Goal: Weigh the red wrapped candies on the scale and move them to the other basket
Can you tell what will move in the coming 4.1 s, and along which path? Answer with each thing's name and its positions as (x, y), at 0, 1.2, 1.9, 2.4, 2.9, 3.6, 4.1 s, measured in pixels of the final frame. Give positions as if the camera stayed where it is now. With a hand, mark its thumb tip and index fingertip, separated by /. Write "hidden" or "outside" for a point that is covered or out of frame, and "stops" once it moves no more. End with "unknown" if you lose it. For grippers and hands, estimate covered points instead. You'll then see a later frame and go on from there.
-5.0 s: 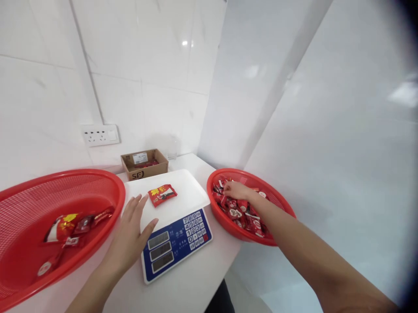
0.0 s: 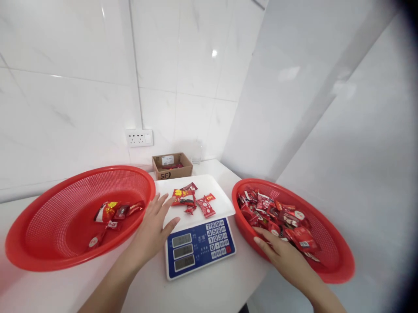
red plastic basket: hidden hidden hidden (59, 236) (110, 222) stops
red and yellow candy packet: (181, 196) (181, 196) (181, 196) (181, 196) (178, 193) (175, 190) (103, 243)

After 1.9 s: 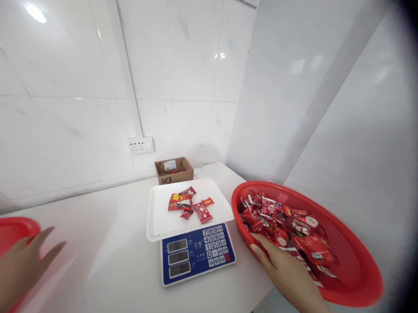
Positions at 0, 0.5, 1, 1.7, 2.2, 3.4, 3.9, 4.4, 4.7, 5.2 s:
red plastic basket: hidden (58, 238) (104, 226) stops
red and yellow candy packet: (178, 201) (178, 201) (175, 198) (172, 195) (104, 246) stops
right hand: (255, 245)/(251, 235) (255, 246)/(252, 236) (255, 245)/(252, 235) (255, 246)/(252, 235) (256, 246)/(251, 234) (258, 244)/(250, 230) (264, 250)/(251, 234) unknown

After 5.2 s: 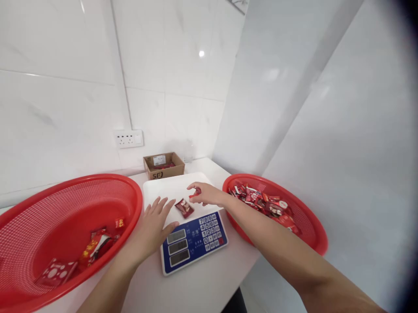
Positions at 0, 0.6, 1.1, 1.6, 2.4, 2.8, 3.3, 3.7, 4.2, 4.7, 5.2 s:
dark red wrapped candy: (184, 208) (174, 211) (170, 208) stops
dark red wrapped candy: (197, 191) (197, 202) stops
bright red wrapped candy: hidden hidden hidden hidden (247, 188) (209, 177) (183, 183) (180, 185) stops
left hand: (175, 221)/(174, 202) (171, 218)/(179, 214) (172, 216)/(176, 208) (162, 203)/(164, 200) (169, 207)/(170, 204) (172, 210)/(173, 204) (170, 210)/(173, 204) (168, 209)/(170, 203) (165, 208)/(168, 201) (170, 211)/(170, 205) (169, 211)/(170, 204)
right hand: (190, 200)/(188, 190) (189, 189)/(186, 182) (194, 202)/(189, 195) (247, 223)/(238, 207) (249, 197)/(246, 191) (207, 190)/(208, 183) (186, 188)/(186, 181) (193, 191)/(188, 186) (202, 187)/(196, 183) (248, 219)/(242, 219) (250, 196)/(245, 198)

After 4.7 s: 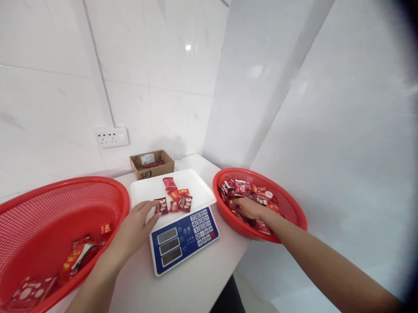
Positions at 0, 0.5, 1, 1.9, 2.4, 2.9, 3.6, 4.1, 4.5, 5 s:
dark red wrapped candy: (185, 203) (185, 203) (185, 203) (185, 204) (192, 203) (192, 203) (192, 203) (192, 203) (192, 203) (193, 199)
small orange wrapped candy: (174, 196) (174, 196) (174, 196) (174, 196) (179, 196) (184, 198) (184, 198) (185, 198) (180, 189) hidden
red candy with white lettering: hidden (236, 199) (187, 194) (167, 200) stops
left hand: (159, 211)/(160, 205) (158, 211)/(160, 204) (158, 213)/(161, 204) (167, 220)/(170, 207) (171, 221)/(171, 207) (167, 219)/(165, 202) (170, 215)/(163, 197) (191, 204)/(185, 192) (182, 189)/(177, 191) (194, 205)/(194, 198)
right hand: (238, 212)/(232, 212) (239, 190)/(234, 192) (189, 186)/(186, 186) (188, 193)/(177, 190) (186, 188)/(176, 184) (166, 188)/(162, 187) (239, 214)/(236, 203) stops

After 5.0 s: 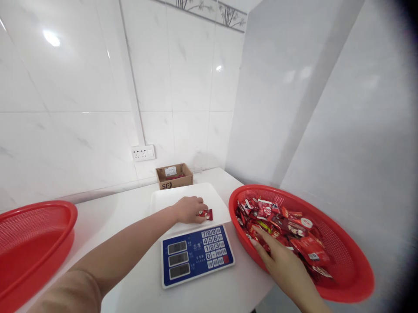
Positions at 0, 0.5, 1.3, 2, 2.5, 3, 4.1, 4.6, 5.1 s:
red plastic basket: (24, 254) (24, 254) (24, 254) (24, 254) (27, 252) (30, 250) (56, 240) stops
dark red wrapped candy: (175, 214) (175, 214) (175, 214) (175, 214) (175, 214) (175, 214) (189, 202) (142, 214) (83, 230)
dark red wrapped candy: (206, 214) (201, 198) (184, 210) (159, 185) hidden hidden (93, 217) stops
small orange wrapped candy: hidden hidden hidden (152, 189) hidden hidden (55, 254) stops
left hand: (205, 220)/(207, 213) (201, 202)/(200, 195) (184, 216)/(185, 205) (159, 192)/(158, 184) unknown

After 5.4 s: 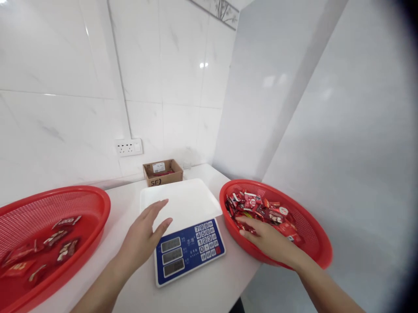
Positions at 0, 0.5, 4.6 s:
clear plastic bottle: (187, 158) (187, 158) (200, 275)
left hand: (167, 218)/(165, 202) (156, 195)/(158, 189) unknown
right hand: (242, 226)/(234, 217) (194, 170)/(199, 164) outside/(173, 249)

